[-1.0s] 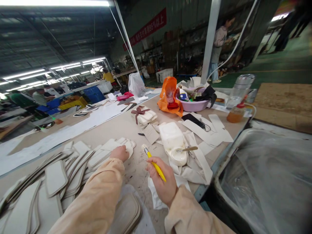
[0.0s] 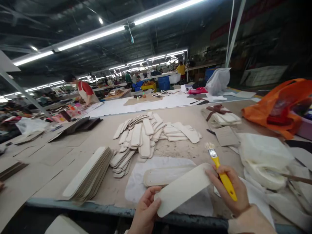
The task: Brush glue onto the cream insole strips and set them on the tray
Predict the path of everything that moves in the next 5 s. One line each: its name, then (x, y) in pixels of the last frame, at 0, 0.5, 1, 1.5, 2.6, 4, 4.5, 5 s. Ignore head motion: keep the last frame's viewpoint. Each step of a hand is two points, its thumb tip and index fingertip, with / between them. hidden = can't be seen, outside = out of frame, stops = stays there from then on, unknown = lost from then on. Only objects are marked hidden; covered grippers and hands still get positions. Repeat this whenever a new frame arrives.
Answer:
yellow-handled glue brush: (222, 174) (212, 175) (208, 168) (202, 166) (199, 168) (209, 179) (222, 180) (221, 178)
cream insole strip: (183, 189) (174, 189) (171, 175) (170, 173) (169, 175) (187, 180) (201, 180) (189, 165)
left hand: (161, 199)/(160, 189) (151, 211)/(152, 195) (149, 179)/(147, 178) (151, 174)/(146, 170) (152, 174)/(148, 171) (179, 152)/(172, 149) (195, 153)/(191, 149) (178, 140)/(177, 137)
right hand: (208, 175)/(217, 173) (205, 179)/(210, 177) (199, 167)/(205, 168) (194, 165)/(199, 167) (193, 168)/(195, 169) (197, 180)/(205, 181) (208, 176)/(216, 179) (209, 180)/(216, 179)

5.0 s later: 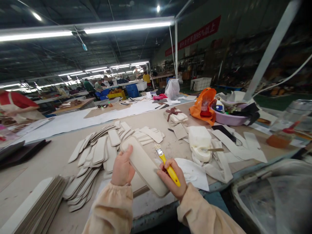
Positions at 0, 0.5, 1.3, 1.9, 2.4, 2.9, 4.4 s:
yellow-handled glue brush: (169, 168) (165, 171) (167, 170) (166, 171) (173, 162) (154, 168) (180, 158)
cream insole strip: (145, 166) (136, 163) (138, 164) (141, 169) (144, 171) (136, 184) (142, 119)
left hand: (134, 146)/(134, 144) (120, 147)/(120, 144) (131, 153)/(129, 149) (137, 158)/(135, 152) (128, 165)/(128, 159) (124, 187)/(125, 186) (130, 120)/(132, 119)
right hand: (160, 173)/(166, 170) (156, 178)/(163, 172) (158, 174)/(164, 172) (157, 175)/(164, 174) (164, 167)/(171, 163) (148, 172)/(149, 169) (174, 159)/(176, 158)

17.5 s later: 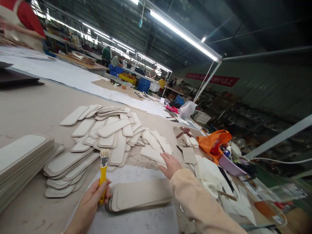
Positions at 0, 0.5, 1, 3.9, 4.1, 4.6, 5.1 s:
yellow-handled glue brush: (103, 175) (109, 175) (164, 198) (223, 200) (177, 192) (146, 188) (160, 186)
left hand: (108, 182)/(111, 184) (112, 185)/(115, 186) (170, 208)/(171, 203) (123, 208)/(124, 182) (123, 207)/(124, 181) (123, 207)/(120, 177) (124, 206)/(120, 177)
right hand: (161, 165)/(161, 154) (148, 225)/(142, 210) outside/(163, 210) (230, 197)/(227, 198) (186, 187)/(181, 189) (152, 180)/(150, 185) (165, 179)/(164, 184)

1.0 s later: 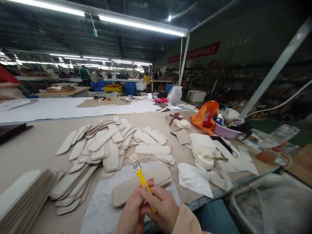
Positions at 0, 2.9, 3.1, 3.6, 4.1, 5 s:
yellow-handled glue brush: (142, 181) (203, 164) (161, 172) (136, 179) (150, 173) (171, 166)
left hand: (146, 187)/(152, 183) (123, 202)/(118, 182) (123, 202)/(117, 181) (122, 202)/(112, 179) stops
right hand: (141, 210)/(138, 190) (208, 159)/(207, 161) (166, 165)/(165, 168) (139, 171)/(141, 175) (152, 166)/(154, 170) (174, 161)/(175, 164)

